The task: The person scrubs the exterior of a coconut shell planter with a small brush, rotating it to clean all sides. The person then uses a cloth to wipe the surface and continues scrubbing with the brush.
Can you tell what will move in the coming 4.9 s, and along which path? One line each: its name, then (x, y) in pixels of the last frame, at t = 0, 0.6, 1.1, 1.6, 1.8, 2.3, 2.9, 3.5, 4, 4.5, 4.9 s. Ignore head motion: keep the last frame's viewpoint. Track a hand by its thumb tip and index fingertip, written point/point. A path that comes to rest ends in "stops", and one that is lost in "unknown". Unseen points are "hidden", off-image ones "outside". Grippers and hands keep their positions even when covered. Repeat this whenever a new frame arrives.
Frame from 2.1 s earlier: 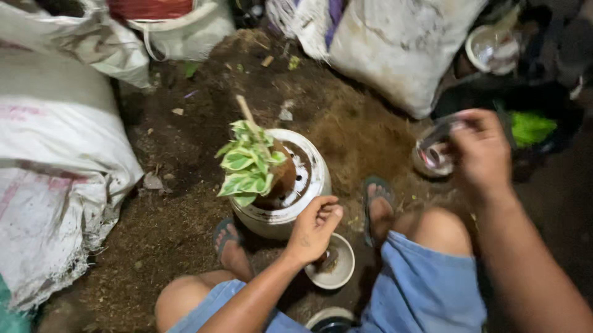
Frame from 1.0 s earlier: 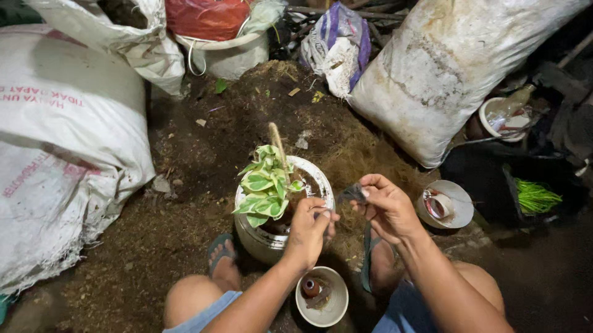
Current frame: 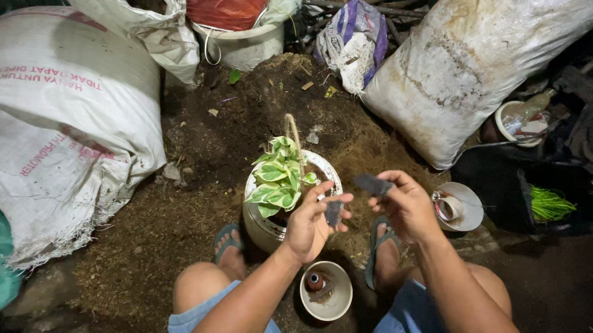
dark gray cloth finger sleeve: (372, 184) (348, 213) (359, 206) (346, 210) (345, 210) (354, 198) (347, 195) (338, 194) (355, 198) stops
left hand: (325, 207)/(331, 185) (335, 213)/(335, 181) (343, 221)/(322, 182) (334, 212)/(333, 183) (332, 215)/(332, 179) (346, 214)/(338, 195) (346, 214)/(346, 204) (342, 209)/(341, 198) (350, 214)/(344, 202) (346, 213)/(345, 202) (350, 220)/(345, 210)
right hand: (383, 189)/(378, 180) (355, 207)/(347, 212) (371, 208)/(359, 198) (357, 214)/(347, 204) (352, 215)/(345, 204) (357, 204)/(356, 194) (352, 201)/(343, 197) (347, 206)/(356, 178) (353, 201)/(356, 180) (351, 201)/(357, 182) (355, 198)/(367, 176)

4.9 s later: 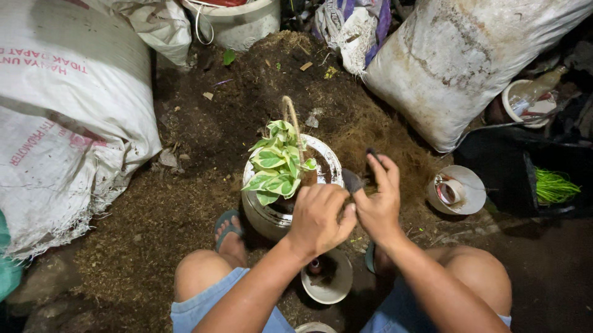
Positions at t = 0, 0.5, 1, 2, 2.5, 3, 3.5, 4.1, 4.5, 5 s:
coconut fiber ball planter with leafy plant and rope loop: (290, 171) (290, 171) (290, 171) (290, 171) (290, 171) (290, 171) (291, 177) (283, 164) (318, 166) (319, 197)
dark gray cloth finger sleeve: (351, 181) (341, 187) (354, 183) (365, 230) (343, 247) (355, 248) (340, 155) (321, 146) (358, 137) (362, 152)
left hand: (350, 205)/(345, 195) (353, 206)/(353, 201) (350, 203)/(348, 194) (313, 173)/(316, 161) (335, 188)/(330, 166) (357, 207)/(356, 193) (300, 200)/(254, 187) (262, 161)/(272, 157) (279, 161)/(283, 158) (282, 183)/(288, 186)
right hand: (355, 182)/(369, 158) (353, 192)/(365, 156) (358, 193)/(359, 165) (352, 221)/(348, 189) (329, 238)/(333, 184) (341, 227)/(345, 181) (342, 160)/(339, 157) (323, 148)/(314, 139) (358, 126)/(324, 128) (351, 149)/(329, 156)

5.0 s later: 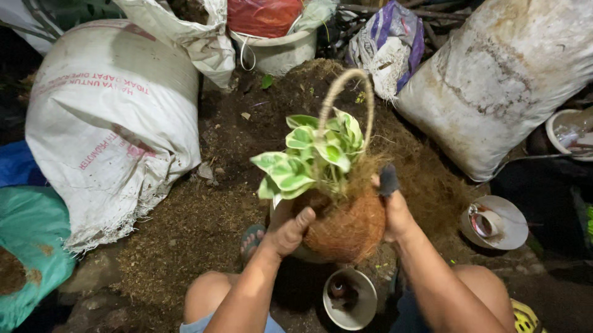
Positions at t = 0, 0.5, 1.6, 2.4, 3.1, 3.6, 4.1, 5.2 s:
coconut fiber ball planter with leafy plant and rope loop: (343, 220) (340, 222) (346, 203) (338, 224) (343, 224) (349, 232) (354, 245) (349, 219)
dark gray cloth finger sleeve: (388, 179) (384, 189) (411, 206) (367, 228) (405, 194) (371, 212) (371, 212) (410, 197)
left hand: (308, 204)/(313, 207) (316, 182)/(328, 192) (308, 226)/(301, 173) (334, 230)/(315, 182) (322, 208)/(322, 187) (331, 214)/(337, 194) (323, 215)/(337, 219) (295, 190)/(342, 184)
right hand: (377, 175)/(355, 181) (379, 185)/(349, 187) (408, 202)/(376, 176) (353, 223)/(349, 202) (390, 197)/(370, 182) (371, 203)/(357, 198) (372, 205)/(354, 201) (413, 190)/(360, 172)

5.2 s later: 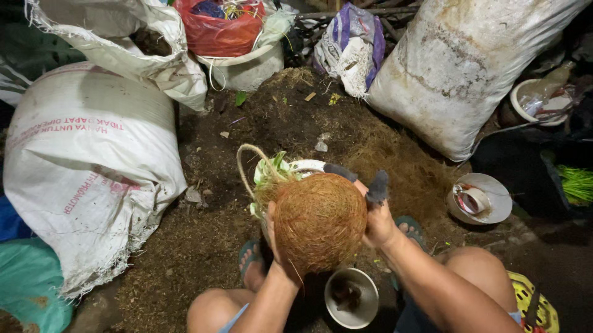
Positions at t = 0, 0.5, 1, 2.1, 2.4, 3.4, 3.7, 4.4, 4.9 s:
coconut fiber ball planter with leafy plant and rope loop: (318, 220) (285, 179) (274, 171) (281, 180) (293, 179) (311, 196) (304, 192) (276, 177) (300, 192)
dark gray cloth finger sleeve: (377, 188) (335, 220) (337, 268) (332, 287) (354, 236) (343, 109) (329, 156) (308, 228) (318, 121)
left hand: (268, 200)/(314, 187) (238, 189)/(267, 165) (230, 185)/(253, 160) (237, 188)/(250, 168) (255, 186)/(259, 171) (269, 213)/(272, 184) (258, 200)/(276, 176) (226, 184)/(253, 160) (246, 196)/(277, 172)
right hand: (378, 181)/(329, 172) (341, 218)/(328, 212) (342, 275)/(337, 264) (334, 293)/(327, 285) (381, 250)/(375, 239) (345, 127)/(330, 120) (309, 228)/(297, 216) (312, 228)/(301, 220) (322, 143)/(319, 140)

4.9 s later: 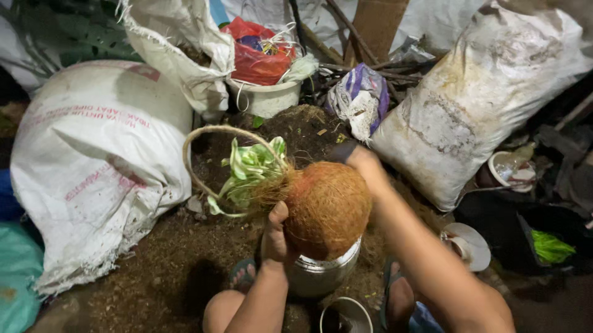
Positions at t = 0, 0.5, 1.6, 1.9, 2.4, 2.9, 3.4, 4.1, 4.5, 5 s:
coconut fiber ball planter with leafy plant and rope loop: (325, 209) (325, 209) (345, 225) (320, 201) (330, 215) (334, 219) (329, 213) (338, 223) (340, 233) (341, 251)
dark gray cloth finger sleeve: (341, 153) (384, 194) (368, 164) (325, 277) (352, 217) (379, 158) (384, 245) (366, 297) (367, 249) (369, 198)
left hand: (279, 204)/(304, 189) (283, 220)/(289, 200) (302, 212)/(314, 198) (281, 197)/(300, 188) (294, 203)/(308, 186) (301, 201)/(315, 189) (297, 196)/(310, 183) (319, 217)/(318, 186) (317, 223)/(314, 185) (320, 232)/(320, 204)
right hand: (342, 172)/(338, 170) (382, 210)/(370, 203) (367, 183)/(362, 180) (330, 285)/(325, 279) (334, 209)/(329, 204) (372, 181)/(369, 176) (380, 252)/(372, 243) (372, 305)/(368, 297) (335, 228)/(332, 218) (375, 213)/(362, 202)

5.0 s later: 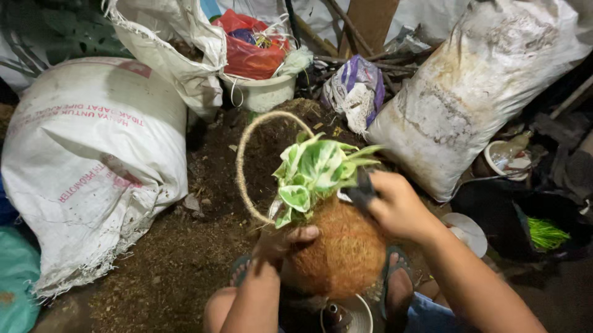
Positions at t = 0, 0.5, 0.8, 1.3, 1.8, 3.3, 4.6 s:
coconut fiber ball planter with leafy plant and rope loop: (335, 246) (331, 236) (321, 238) (330, 238) (321, 242) (312, 228) (330, 263)
dark gray cloth finger sleeve: (361, 191) (351, 230) (345, 256) (348, 225) (351, 198) (326, 286) hidden
left hand: (314, 228)/(312, 200) (313, 226)/(309, 193) (317, 231)/(311, 187) (314, 227)/(315, 186) (320, 226)/(319, 186) (320, 210)/(315, 195) (327, 243)/(325, 196)
right hand: (369, 206)/(355, 196) (323, 286)/(315, 278) (361, 275)/(352, 261) (323, 264)/(318, 255) (352, 207)/(344, 199) (330, 304)/(320, 287) (342, 212)/(335, 204)

